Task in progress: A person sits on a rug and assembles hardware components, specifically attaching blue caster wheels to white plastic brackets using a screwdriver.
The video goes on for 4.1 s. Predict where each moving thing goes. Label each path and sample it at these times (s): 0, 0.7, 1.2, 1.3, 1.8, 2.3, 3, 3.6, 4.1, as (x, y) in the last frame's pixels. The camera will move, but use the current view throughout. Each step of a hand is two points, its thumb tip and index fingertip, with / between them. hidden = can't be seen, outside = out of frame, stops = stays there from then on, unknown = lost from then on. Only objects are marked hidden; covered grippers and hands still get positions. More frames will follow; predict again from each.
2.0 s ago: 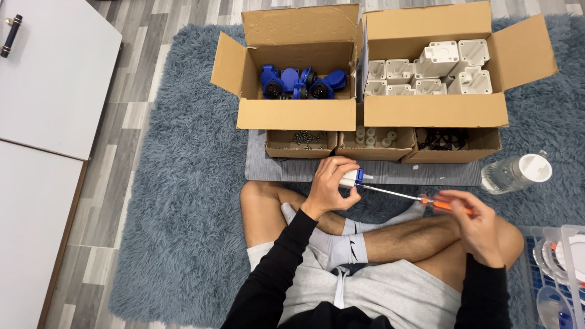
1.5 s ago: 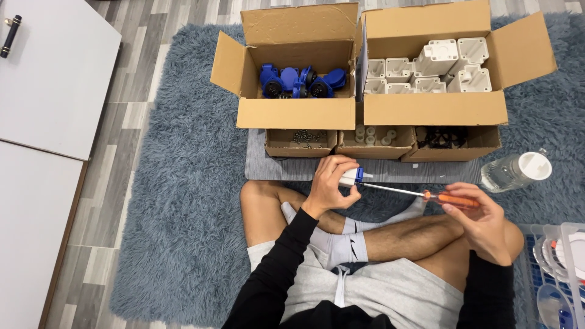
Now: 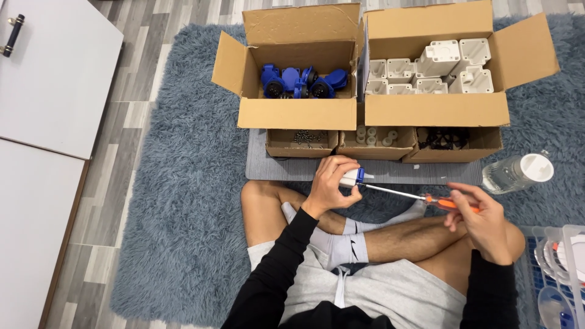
orange-handled screwdriver: (427, 198) (427, 195) (429, 195) (428, 193) (431, 194) (444, 204) (518, 215) (524, 218) (526, 220)
left hand: (355, 186)/(357, 165) (355, 185)/(356, 164) (355, 184)/(357, 164) (355, 184)/(357, 164) (360, 181)/(359, 164) (361, 176)/(366, 172) (356, 170)/(356, 163) outside outside
right hand: (455, 195)/(450, 184) (453, 199)/(450, 186) (452, 194)/(450, 185) (452, 199)/(453, 186) (458, 199)/(452, 193) (476, 212)/(467, 204) (540, 228)/(532, 220) (544, 229)/(536, 222) (546, 231)/(537, 225)

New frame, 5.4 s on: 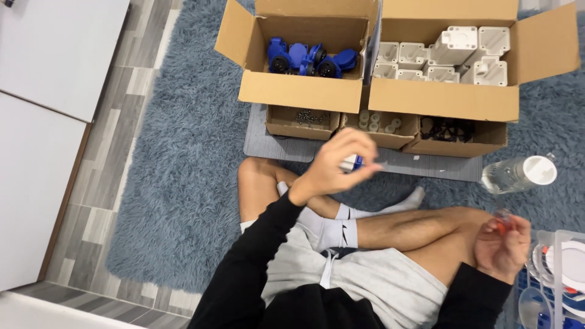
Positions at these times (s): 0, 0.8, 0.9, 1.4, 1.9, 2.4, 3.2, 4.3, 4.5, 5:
orange-handled screwdriver: (502, 220) (443, 190) (443, 191) (471, 196) (474, 196) (474, 198) (474, 198) (427, 197) (422, 194) (417, 190)
left hand: (379, 174)/(368, 169) (357, 172)/(360, 148) (357, 174)/(361, 151) (359, 181)/(362, 166) (343, 307)/(334, 324) (340, 311)/outside (323, 317)/(328, 325) (355, 184)/(354, 162) (356, 178)/(357, 162) (356, 172)/(358, 163)
right hand: (513, 233)/(518, 220) (480, 205)/(479, 196) (478, 205)/(478, 197) (496, 210)/(495, 202) (497, 211)/(496, 204) (499, 212)/(496, 205) (497, 212)/(494, 205) (460, 207)/(462, 200) (454, 204)/(457, 198) (449, 199)/(451, 191)

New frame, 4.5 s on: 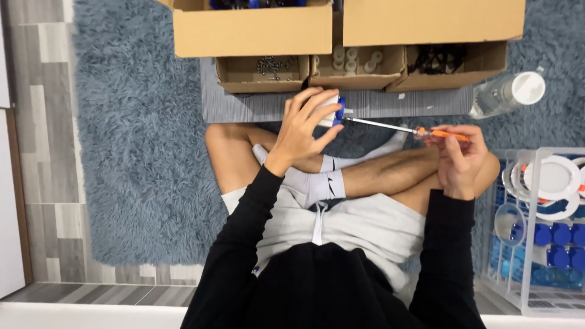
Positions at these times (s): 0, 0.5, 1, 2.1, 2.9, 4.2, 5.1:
right hand: (450, 139)/(454, 131) (444, 133)/(447, 124) (445, 121)/(435, 121) (437, 132)/(445, 121) (435, 133)/(442, 123) (442, 129)/(445, 120) (450, 119)/(437, 118)

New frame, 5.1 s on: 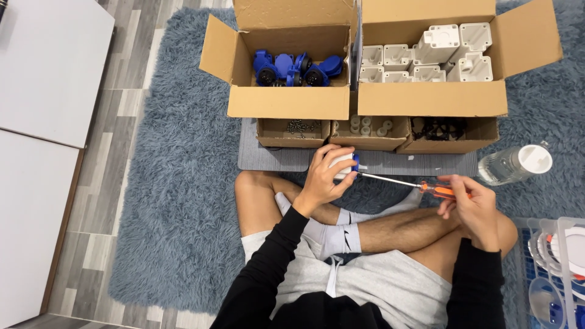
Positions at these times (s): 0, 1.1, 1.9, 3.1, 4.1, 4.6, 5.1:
orange-handled screwdriver: (420, 186) (421, 185) (421, 185) (427, 176) (421, 179) stops
left hand: (354, 172)/(355, 164) (353, 172)/(354, 164) (352, 174)/(353, 163) (341, 170)/(333, 150) (349, 172)/(351, 165) stops
right hand: (453, 181)/(441, 180) (449, 187)/(443, 179) (447, 189)/(444, 182) (454, 193)/(455, 180) (455, 186)/(454, 179) (452, 186)/(451, 179) (457, 183)/(455, 177)

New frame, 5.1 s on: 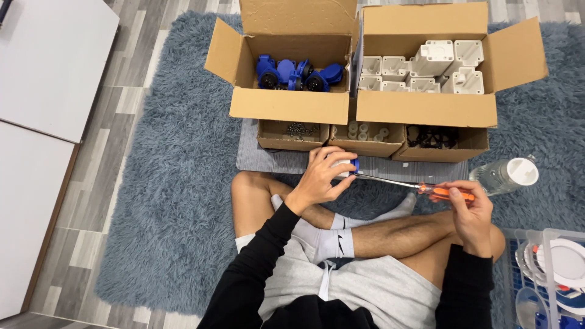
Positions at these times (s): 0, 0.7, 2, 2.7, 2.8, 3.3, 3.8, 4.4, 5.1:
right hand: (452, 190)/(450, 184) (449, 181)/(439, 194) (442, 189)/(430, 183) (435, 189)/(431, 183) (434, 194)/(437, 182) (437, 191)/(436, 184) stops

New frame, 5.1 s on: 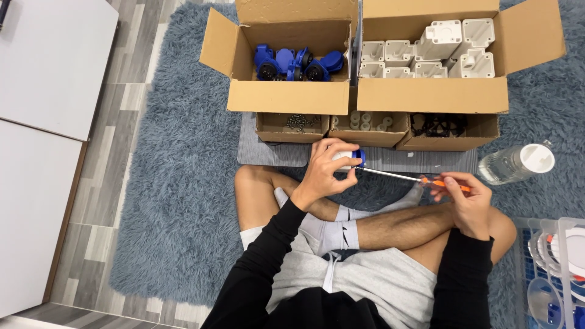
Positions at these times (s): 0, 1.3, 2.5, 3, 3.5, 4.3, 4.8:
orange-handled screwdriver: (420, 180) (434, 177) (423, 176) (418, 178) stops
left hand: (352, 170)/(359, 164) (307, 129)/(301, 132) (345, 175)/(352, 166) (352, 172)/(352, 164) (352, 173)/(354, 164) stops
right hand: (447, 180)/(443, 174) (471, 182)/(467, 179) (459, 182)/(459, 174) (453, 182)/(453, 175) (454, 182)/(454, 175) (456, 179)/(452, 173) (445, 180)/(442, 177)

